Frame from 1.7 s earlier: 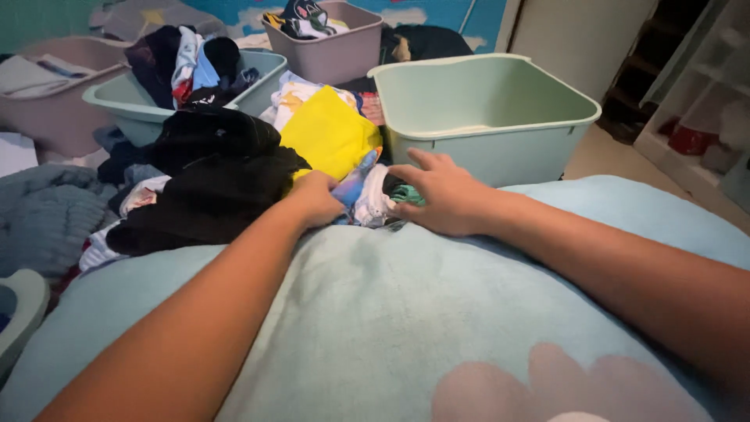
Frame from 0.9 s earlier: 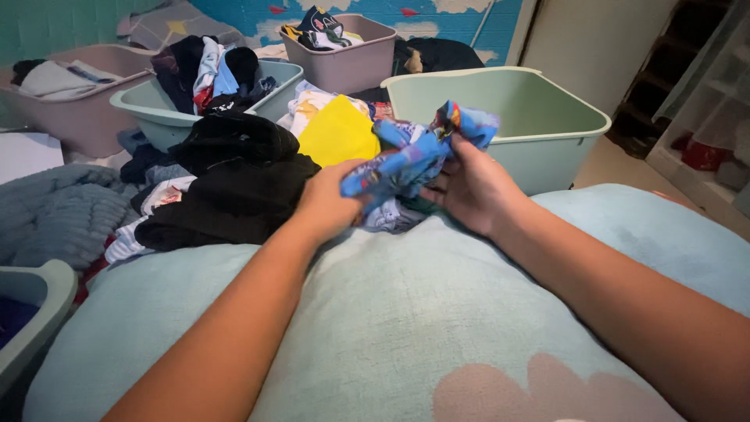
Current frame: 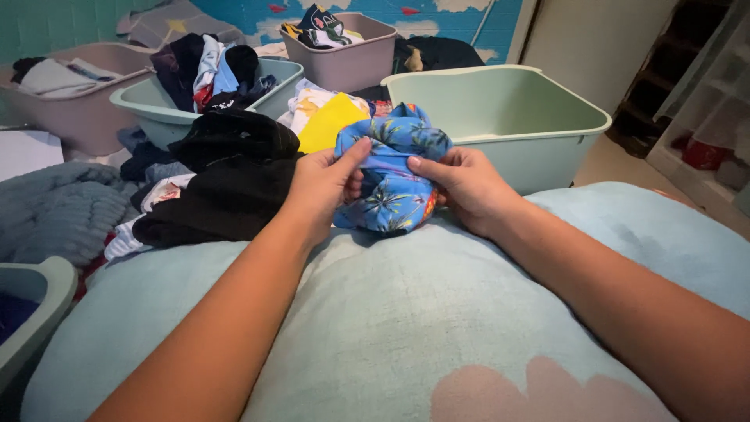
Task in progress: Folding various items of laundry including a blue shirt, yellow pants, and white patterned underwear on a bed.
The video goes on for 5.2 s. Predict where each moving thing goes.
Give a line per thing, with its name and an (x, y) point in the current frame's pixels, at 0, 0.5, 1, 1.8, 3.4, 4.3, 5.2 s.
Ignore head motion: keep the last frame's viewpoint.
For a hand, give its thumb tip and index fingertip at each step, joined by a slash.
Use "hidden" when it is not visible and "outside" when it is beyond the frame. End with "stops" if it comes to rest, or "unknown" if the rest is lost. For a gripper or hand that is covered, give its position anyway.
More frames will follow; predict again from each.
blue tropical print shirt: (390, 171) (386, 172) (394, 158) (367, 114) (413, 68) (417, 102) (444, 183)
left hand: (366, 148)/(362, 171) (383, 164)/(391, 170) (362, 162)/(352, 129) (306, 13)/(294, 0) outside outside (360, 247)/(386, 209)
right hand: (414, 162)/(411, 167) (387, 206)/(389, 138) (454, 134)/(449, 131) (473, 107)/(464, 109) unknown

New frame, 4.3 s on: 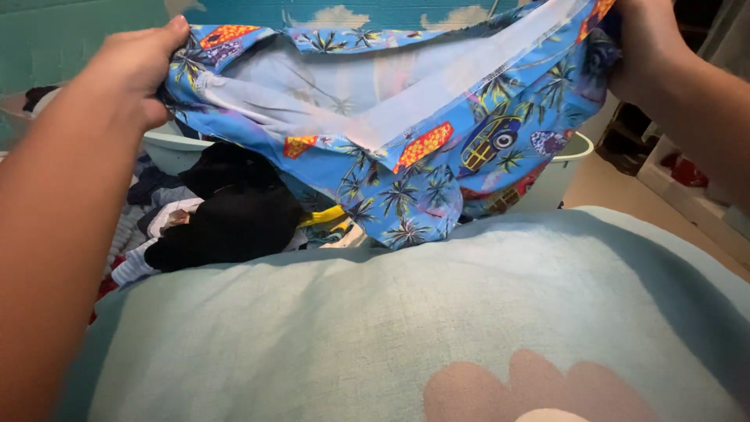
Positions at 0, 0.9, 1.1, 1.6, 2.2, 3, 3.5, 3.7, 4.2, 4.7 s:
blue tropical print shirt: (404, 123) (436, 196) (435, 193) (395, 147) (399, 207) (384, 149) (392, 121) (384, 151) (382, 181) (411, 252)
left hand: (179, 14)/(200, 32) (356, 259)/(379, 223) (387, 253)/(391, 249) (235, 101)/(269, 105) (308, 223)/(309, 223) (254, 91)/(246, 92) outside/(236, 11) (250, 106)/(251, 97) (251, 158)/(254, 154) (230, 331)/(238, 322)
right hand: outside/(559, 6) (527, 166)/(524, 156) (516, 143)/(517, 140) (551, 45)/(532, 59) (476, 168)/(479, 166) (520, 59)/(525, 59) outside/(534, 1) (533, 45)/(525, 44) (530, 118)/(529, 120) (651, 248)/(644, 237)

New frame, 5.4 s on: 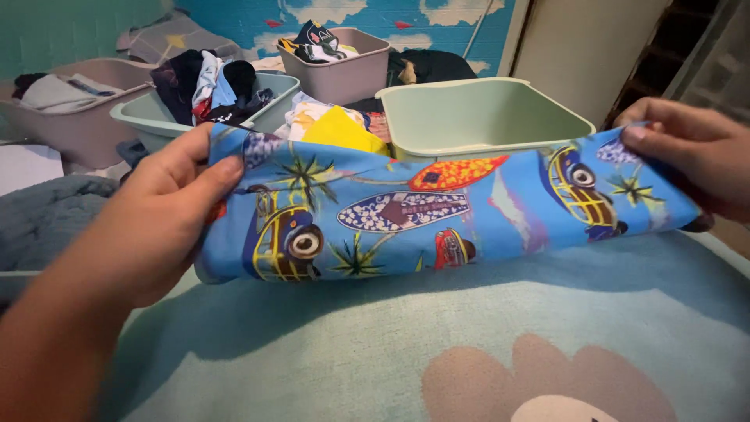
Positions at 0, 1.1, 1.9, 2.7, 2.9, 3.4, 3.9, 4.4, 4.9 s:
blue tropical print shirt: (434, 205) (451, 223) (451, 251) (456, 250) (456, 250) (448, 249) (445, 254) (437, 239) (434, 249)
left hand: (237, 163)/(260, 146) (258, 255)/(243, 191) (250, 339)/(267, 295) (373, 219)/(375, 217) (354, 214)/(342, 204) (292, 196)/(311, 185) (333, 246)/(344, 232) (294, 173)/(299, 166) (303, 183)/(324, 173)
right hand: (634, 132)/(622, 144) (648, 143)/(667, 89) (660, 210)/(620, 211) (515, 171)/(512, 168) (511, 180)/(505, 176) (515, 167)/(513, 151) (513, 168)/(516, 165) (544, 168)/(532, 170) (521, 190)/(519, 178)

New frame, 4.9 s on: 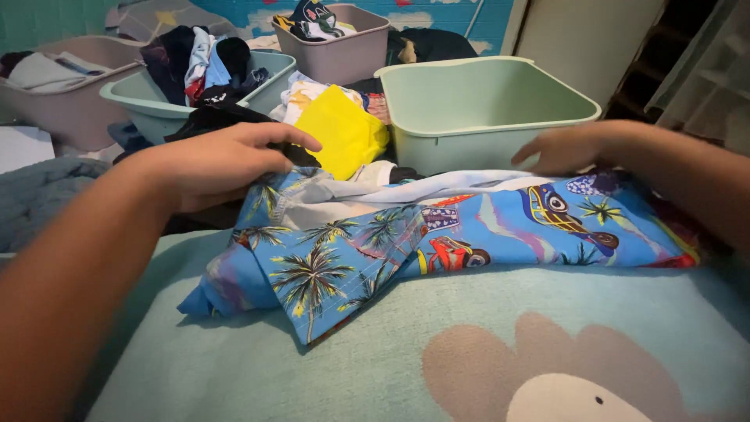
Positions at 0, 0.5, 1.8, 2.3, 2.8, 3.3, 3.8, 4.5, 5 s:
blue tropical print shirt: (434, 232) (437, 217) (437, 206) (443, 234) (441, 233) (444, 233) (437, 231) (417, 211) (438, 232)
left hand: (298, 164)/(320, 154) (293, 171)/(292, 146) (260, 150)/(265, 119) (247, 240)/(261, 249) (290, 204)/(283, 235) (337, 205)/(335, 184) (353, 194)/(345, 189) (343, 97)/(346, 79) (379, 273)/(395, 161)
right hand: (522, 172)/(519, 160) (554, 88)/(542, 98) (606, 87)/(602, 92) (643, 161)/(626, 177) (613, 192)/(597, 198) (557, 177)/(573, 189) (539, 154)/(547, 149) (504, 161)/(478, 159) (532, 150)/(517, 139)

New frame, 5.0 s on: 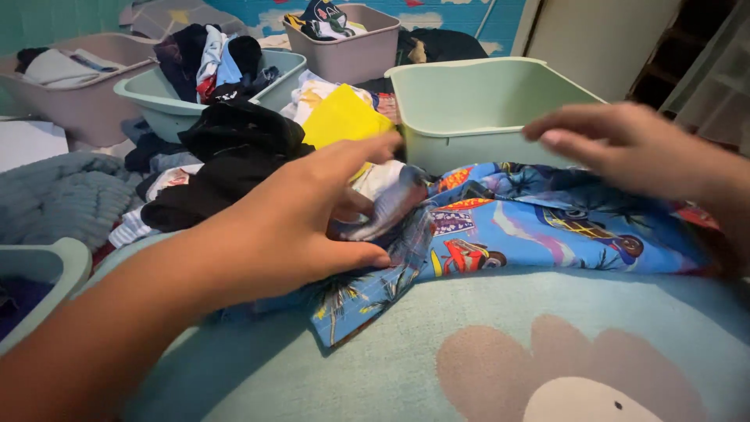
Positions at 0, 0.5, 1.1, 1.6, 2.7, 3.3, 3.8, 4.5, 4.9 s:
blue tropical print shirt: (451, 232) (435, 231) (457, 213) (464, 204) (452, 231) (428, 226) (466, 203) (647, 238) (623, 219)
left hand: (392, 272)/(409, 161) (328, 169)/(353, 178) (295, 224)/(280, 245) (283, 183)/(306, 182) (302, 248)/(277, 200) (294, 189)/(265, 127) (420, 85)/(422, 49) outside/(715, 70) (504, 144)/(486, 155)
right hand: (542, 152)/(526, 142) (438, 251)/(392, 185) (378, 328)/(376, 241) (375, 297)/(374, 207) (636, 134)/(626, 139) (507, 197)/(504, 189) (455, 248)/(426, 223) (547, 286)/(536, 311) (544, 283)/(571, 358)

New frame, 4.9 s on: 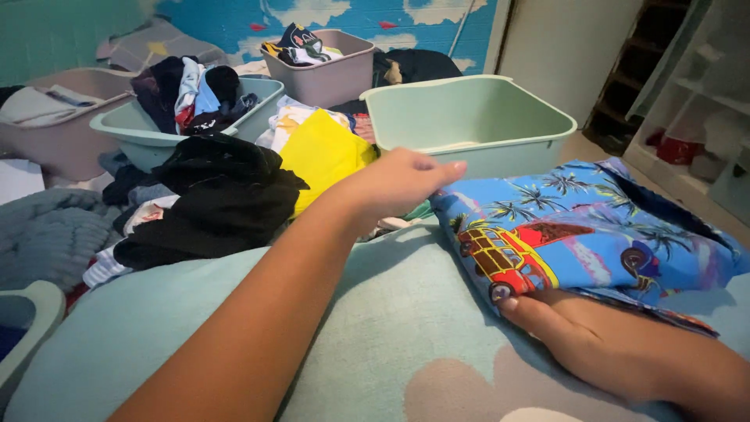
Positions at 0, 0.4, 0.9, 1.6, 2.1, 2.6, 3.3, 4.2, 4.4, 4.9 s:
blue tropical print shirt: (580, 234) (569, 240) (554, 237) (526, 252) (524, 249) (467, 121) (423, 99) (445, 85) (444, 92) (440, 146)
left hand: (463, 167)/(451, 176) (449, 175)/(447, 211) (437, 206)/(434, 181) (464, 242)/(459, 211) (463, 242)/(446, 203) (421, 71)/(410, 27) (367, 74)/(372, 33) (394, 85)/(404, 61) (401, 95)/(409, 70) (405, 155)/(421, 140)
right hand: (512, 301)/(543, 375) (521, 305)/(547, 373) (474, 298)/(499, 353) (579, 219)/(548, 229) (555, 205)/(535, 183) (476, 165)/(452, 151) (454, 100)/(423, 116) (479, 73)/(473, 45) (479, 79)/(471, 52) (460, 127)/(449, 109)

